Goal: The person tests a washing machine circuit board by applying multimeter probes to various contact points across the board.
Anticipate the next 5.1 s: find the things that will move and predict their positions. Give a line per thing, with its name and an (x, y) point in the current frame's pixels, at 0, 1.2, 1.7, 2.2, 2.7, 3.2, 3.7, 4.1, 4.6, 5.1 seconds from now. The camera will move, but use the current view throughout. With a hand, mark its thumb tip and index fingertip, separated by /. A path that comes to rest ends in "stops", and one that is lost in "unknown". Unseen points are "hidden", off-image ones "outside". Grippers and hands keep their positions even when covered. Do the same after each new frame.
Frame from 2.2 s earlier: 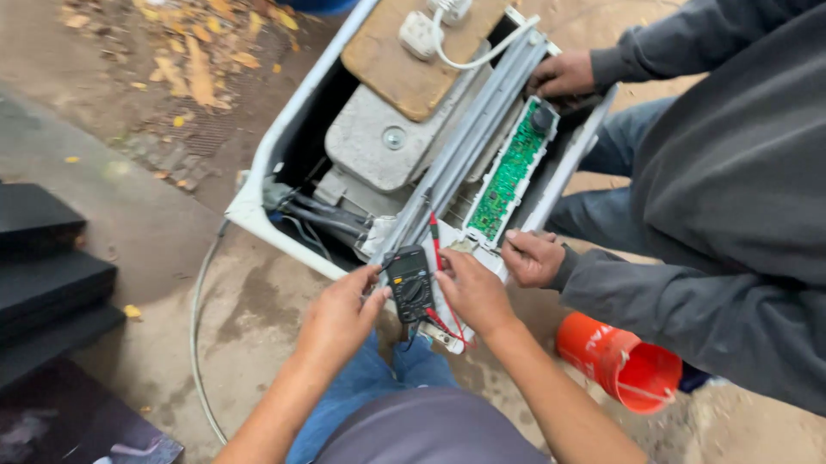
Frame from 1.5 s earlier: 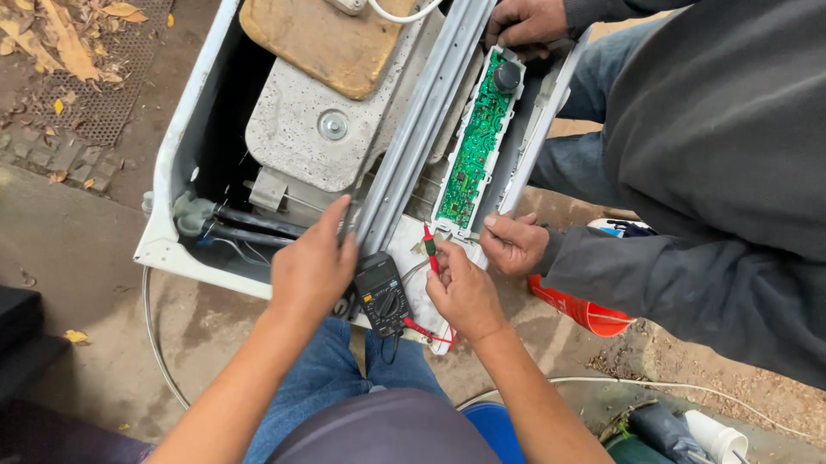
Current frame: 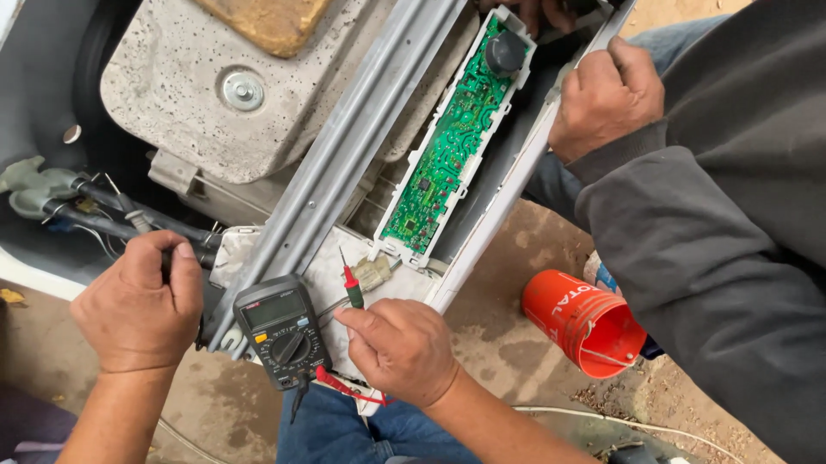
red multimeter probe: (355, 296) (348, 295) (351, 291) (354, 289) (438, 303) (588, 201) (570, 90) (555, 53) (565, 49) (546, 68)
grey multimeter probe with black lead: (150, 236) (145, 234) (143, 229) (143, 228) (91, 275) (316, 242) (525, 211) (536, 179) (527, 163) (512, 189)
left hand: (178, 246)/(173, 260) (184, 249)/(178, 260) (184, 246)/(178, 257) (184, 246)/(178, 261) (114, 276)/(132, 265) unknown
right hand: (354, 334)/(342, 317) (350, 334)/(339, 316) (354, 331)/(343, 316) (356, 332)/(345, 315) (447, 309)/(421, 291) (590, 245)/(563, 203) (564, 96)/(537, 95) (587, 46)/(568, 53) (590, 29)/(575, 45) (559, 49)/(543, 59)

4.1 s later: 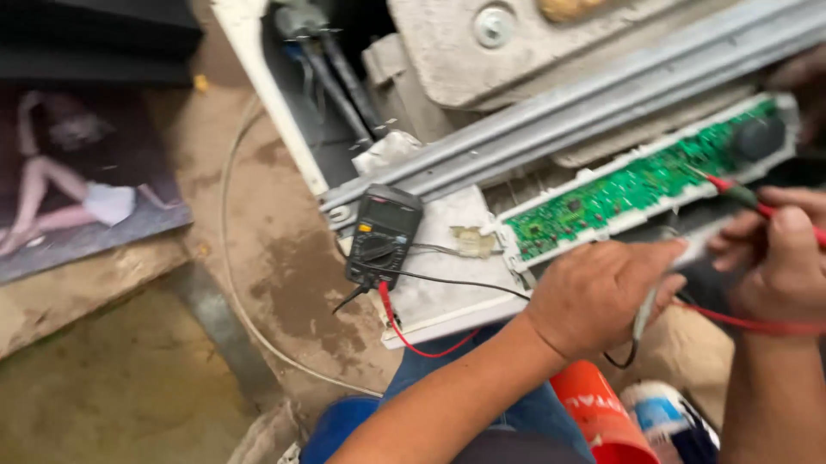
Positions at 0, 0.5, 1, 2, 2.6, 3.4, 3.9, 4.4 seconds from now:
red multimeter probe: (761, 206) (778, 208) (749, 206) (729, 211) (728, 210) (726, 207) stops
grey multimeter probe with black lead: (653, 286) (657, 268) (625, 275) (617, 254) stops
left hand: (679, 289)/(679, 250) (680, 278)/(673, 240) (649, 262)/(649, 226) (635, 245)/(630, 218) stops
right hand: (797, 224)/(770, 217) (818, 211)/(787, 215) (776, 202)/(750, 200) (732, 200)/(718, 197) (724, 197)/(711, 195) stops

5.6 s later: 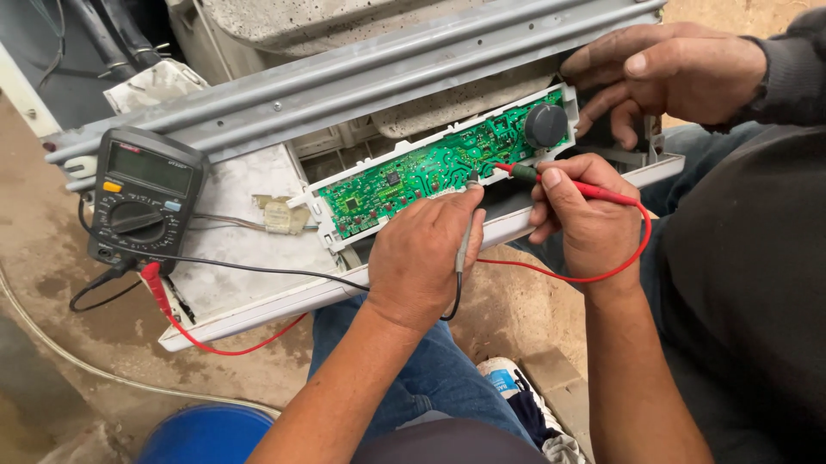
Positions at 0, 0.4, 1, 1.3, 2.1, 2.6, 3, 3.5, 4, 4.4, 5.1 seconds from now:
red multimeter probe: (558, 182) (557, 182) (575, 178) (578, 180) (571, 176) (582, 178) (580, 175) (563, 182) (552, 183) stops
grey multimeter probe with black lead: (467, 226) (467, 228) (487, 225) (486, 231) (483, 225) (481, 231) (480, 230) (471, 236) (461, 230) stops
left hand: (481, 217)/(476, 192) (483, 220)/(478, 194) (497, 228)/(495, 197) (489, 228)/(492, 196) (490, 224)/(488, 194) (491, 223)/(486, 198) (488, 225)/(485, 197) (474, 233)/(476, 199) (477, 218)/(474, 192) stops
right hand: (552, 172)/(542, 172) (553, 174)/(544, 174) (573, 168)/(571, 167) (569, 173)/(566, 175) (561, 165)/(563, 173) (579, 172)/(577, 172) (581, 172)/(572, 172) (571, 172)/(552, 162) (542, 175)/(541, 170) (535, 175)/(534, 172) (535, 173)/(531, 168)

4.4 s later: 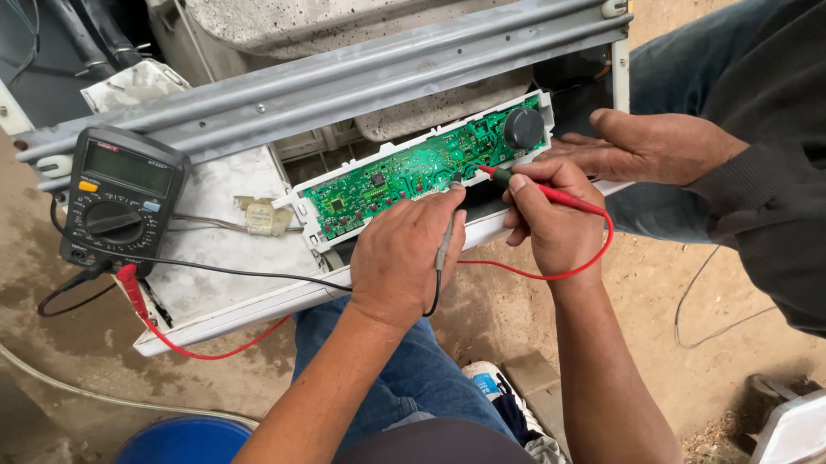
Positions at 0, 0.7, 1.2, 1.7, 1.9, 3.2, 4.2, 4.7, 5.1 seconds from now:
red multimeter probe: (532, 187) (535, 184) (533, 182) (535, 176) (536, 175) (536, 175) (537, 177) (553, 174) (555, 169)
grey multimeter probe with black lead: (448, 229) (445, 228) (444, 227) (460, 207) (458, 207) (457, 206) (458, 206) (480, 209) (481, 205)
left hand: (463, 218)/(458, 194) (461, 217)/(458, 192) (459, 217)/(458, 192) (478, 201)/(475, 166) (475, 201)/(472, 167) (475, 200)/(471, 166) (475, 199)/(472, 167) (488, 204)/(485, 172) (489, 205)/(486, 172)
right hand: (519, 179)/(517, 176) (518, 178)/(515, 173) (515, 177)/(511, 171) (531, 171)/(525, 159) (530, 171)/(523, 159) (528, 170)/(520, 158) (529, 171)/(520, 159) (548, 168)/(537, 164) (552, 167)/(548, 155)

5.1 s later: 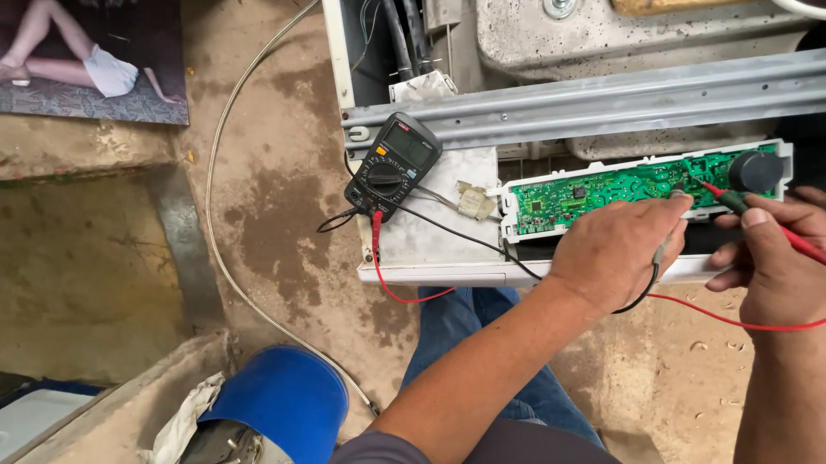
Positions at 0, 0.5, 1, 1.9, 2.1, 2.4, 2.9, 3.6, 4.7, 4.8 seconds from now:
red multimeter probe: (759, 217) (761, 216) (725, 217) (805, 157) (781, 151) (783, 145) (744, 225) (731, 215) (747, 200) (748, 201)
grey multimeter probe with black lead: (667, 232) (666, 232) (638, 226) (644, 242) (641, 233) (644, 230) (642, 230) (644, 228) (653, 225) (654, 226)
round dark selector knob: (755, 171) (755, 171) (755, 171) (751, 165) (737, 164) (735, 165) (743, 167) stops
left hand: (678, 233)/(682, 202) (679, 232)/(682, 200) (655, 226)/(663, 201) (665, 229)/(674, 199) stops
right hand: (757, 214)/(753, 202) (757, 214)/(758, 199) (717, 212)/(704, 203) (717, 177)/(766, 150) (703, 176)/(748, 149) (707, 179)/(745, 148) (761, 218)/(737, 190) (726, 204)/(722, 197) (745, 202)/(747, 201) (748, 202)/(752, 201)

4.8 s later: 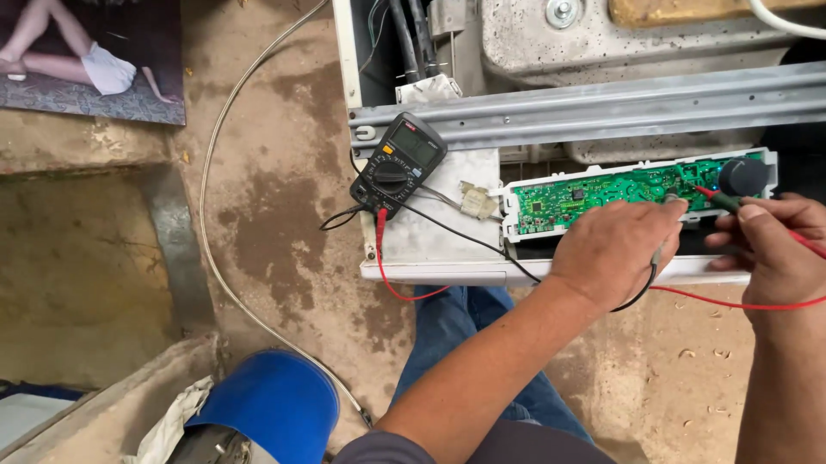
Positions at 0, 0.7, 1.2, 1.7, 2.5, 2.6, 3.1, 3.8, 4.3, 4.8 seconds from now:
red multimeter probe: (751, 214) (760, 219) (756, 223) (753, 226) (677, 371) (670, 386) outside (760, 398) (672, 417) (572, 385)
grey multimeter probe with black lead: (662, 235) (669, 236) (666, 239) (664, 240) (628, 358) (641, 385) (802, 425) (713, 379) (641, 356) (654, 361)
left hand: (674, 235)/(682, 208) (675, 238)/(684, 211) (675, 239)/(682, 212) (675, 241)/(686, 216) (638, 372)/(644, 341) (639, 393)/(629, 364) (384, 318)/(365, 312) outside/(637, 446) outside (576, 405)/(569, 388)
right hand: (751, 215)/(754, 214) (755, 219)/(759, 219) (753, 222)/(753, 222) (755, 220)/(753, 223) (618, 409)/(647, 369) (630, 410)/(657, 380) (782, 426)/(806, 428) (691, 382)/(737, 374) (659, 388)/(665, 357) (646, 354)/(674, 308)

